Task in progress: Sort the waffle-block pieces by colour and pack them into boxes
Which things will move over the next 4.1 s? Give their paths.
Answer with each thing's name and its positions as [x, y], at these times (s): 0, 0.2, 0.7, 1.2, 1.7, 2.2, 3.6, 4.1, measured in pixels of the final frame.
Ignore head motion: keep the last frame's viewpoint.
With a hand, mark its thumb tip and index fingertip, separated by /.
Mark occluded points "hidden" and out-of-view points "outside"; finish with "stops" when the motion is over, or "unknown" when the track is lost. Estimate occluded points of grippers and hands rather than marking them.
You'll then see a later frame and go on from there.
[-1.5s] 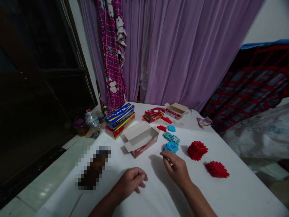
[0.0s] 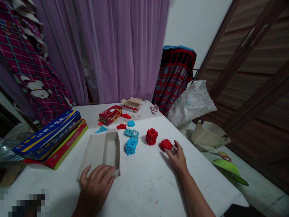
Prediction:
small stack of red waffle blocks: [166, 144] [166, 144] [169, 144] [162, 157] [148, 162] [149, 164] [143, 166] [144, 166]
left hand: [110, 176]/[115, 171] [143, 175]/[149, 166] [173, 152]/[168, 135] [162, 163]/[162, 146] [150, 174]/[148, 151] [150, 174]/[149, 154] [141, 171]/[140, 159] [144, 173]/[143, 158]
right hand: [166, 148]/[173, 140] [180, 141]/[181, 138] unknown

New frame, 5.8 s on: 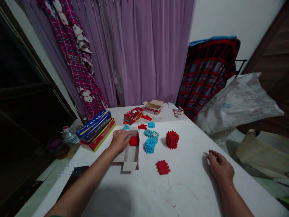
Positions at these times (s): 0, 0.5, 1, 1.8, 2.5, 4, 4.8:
flat red waffle block: [163, 168] [165, 167] [161, 164] [133, 143] [134, 140] stops
thick stack of red waffle blocks: [173, 137] [173, 137] [173, 137] [173, 137] [173, 137] [133, 147] [132, 155]
left hand: [129, 137]/[132, 134] [166, 178]/[164, 158] [163, 172]/[160, 154] [134, 150]/[135, 138] [171, 143]/[168, 127] [133, 153]/[134, 140] [127, 153]/[134, 154]

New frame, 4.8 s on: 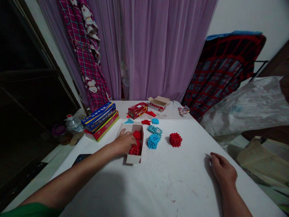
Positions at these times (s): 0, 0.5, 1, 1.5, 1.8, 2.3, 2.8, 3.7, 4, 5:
single red waffle block: [146, 122] [146, 122] [147, 121] [147, 115] [139, 126] [138, 133] [138, 133] [139, 129] stops
left hand: [130, 147]/[137, 149] [139, 127]/[142, 127] [144, 125]/[147, 121] [145, 119]/[145, 115] [136, 130]/[137, 125] [133, 138]/[135, 135] [136, 136]/[133, 132] [138, 132]/[135, 126] [139, 132]/[137, 128] [139, 133]/[137, 129]

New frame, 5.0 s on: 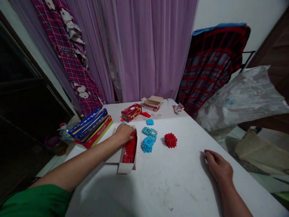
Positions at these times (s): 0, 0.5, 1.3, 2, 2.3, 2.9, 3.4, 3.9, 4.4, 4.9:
red waffle block: [171, 139] [171, 139] [173, 139] [132, 134] [132, 134] [133, 140] [132, 138] [132, 138] hidden hidden
red waffle block: hidden hidden hidden [170, 141] [170, 141] [170, 141] [172, 141] [170, 138] [130, 147] [130, 152]
left hand: [132, 138]/[130, 134] [128, 136]/[127, 135] [174, 145]/[171, 137] [131, 138]/[133, 128] [130, 139]/[133, 127] [129, 144]/[134, 136] [175, 150]/[172, 136] [171, 145]/[170, 130] [129, 155]/[134, 139] [129, 163]/[134, 145]

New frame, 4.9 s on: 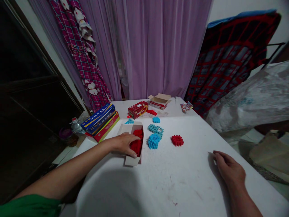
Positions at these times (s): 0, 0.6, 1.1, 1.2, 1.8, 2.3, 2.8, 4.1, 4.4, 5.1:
red waffle block: [177, 140] [177, 140] [182, 142] [181, 144] [138, 129] [137, 133] [138, 136] hidden hidden hidden
long smooth red block piece: [152, 112] [152, 112] [152, 112] [152, 112] [152, 112] [152, 112] [152, 112] [152, 112] [149, 114] [139, 121]
left hand: [136, 156]/[140, 140] [161, 141]/[163, 137] [179, 147]/[181, 139] [180, 149]/[181, 141] [138, 133]/[140, 121] [135, 138]/[139, 126] [135, 149]/[139, 138] [151, 113]/[153, 111] unknown

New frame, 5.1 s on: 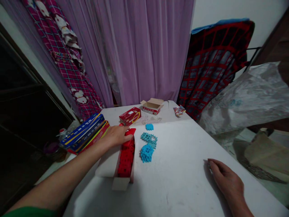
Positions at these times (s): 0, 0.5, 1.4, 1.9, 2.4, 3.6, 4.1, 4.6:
long red cardboard box with white lid flap: [121, 162] [121, 162] [121, 162] [121, 162] [124, 158] [125, 155] [120, 158] [122, 157]
long smooth red block piece: [130, 132] [128, 158] [126, 159] [126, 159] hidden hidden hidden hidden
left hand: [132, 136]/[130, 131] [131, 157]/[130, 154] [124, 155]/[126, 151] [107, 158]/[110, 151] [106, 162]/[111, 154] [96, 159]/[100, 156] [89, 155]/[91, 150] [103, 174]/[104, 164]
right hand: [211, 163]/[209, 162] [211, 164]/[209, 162] [211, 164]/[210, 162] [211, 164]/[210, 162] [211, 164]/[210, 162] [133, 133]/[133, 132] [133, 159]/[133, 155] [135, 160]/[133, 158]

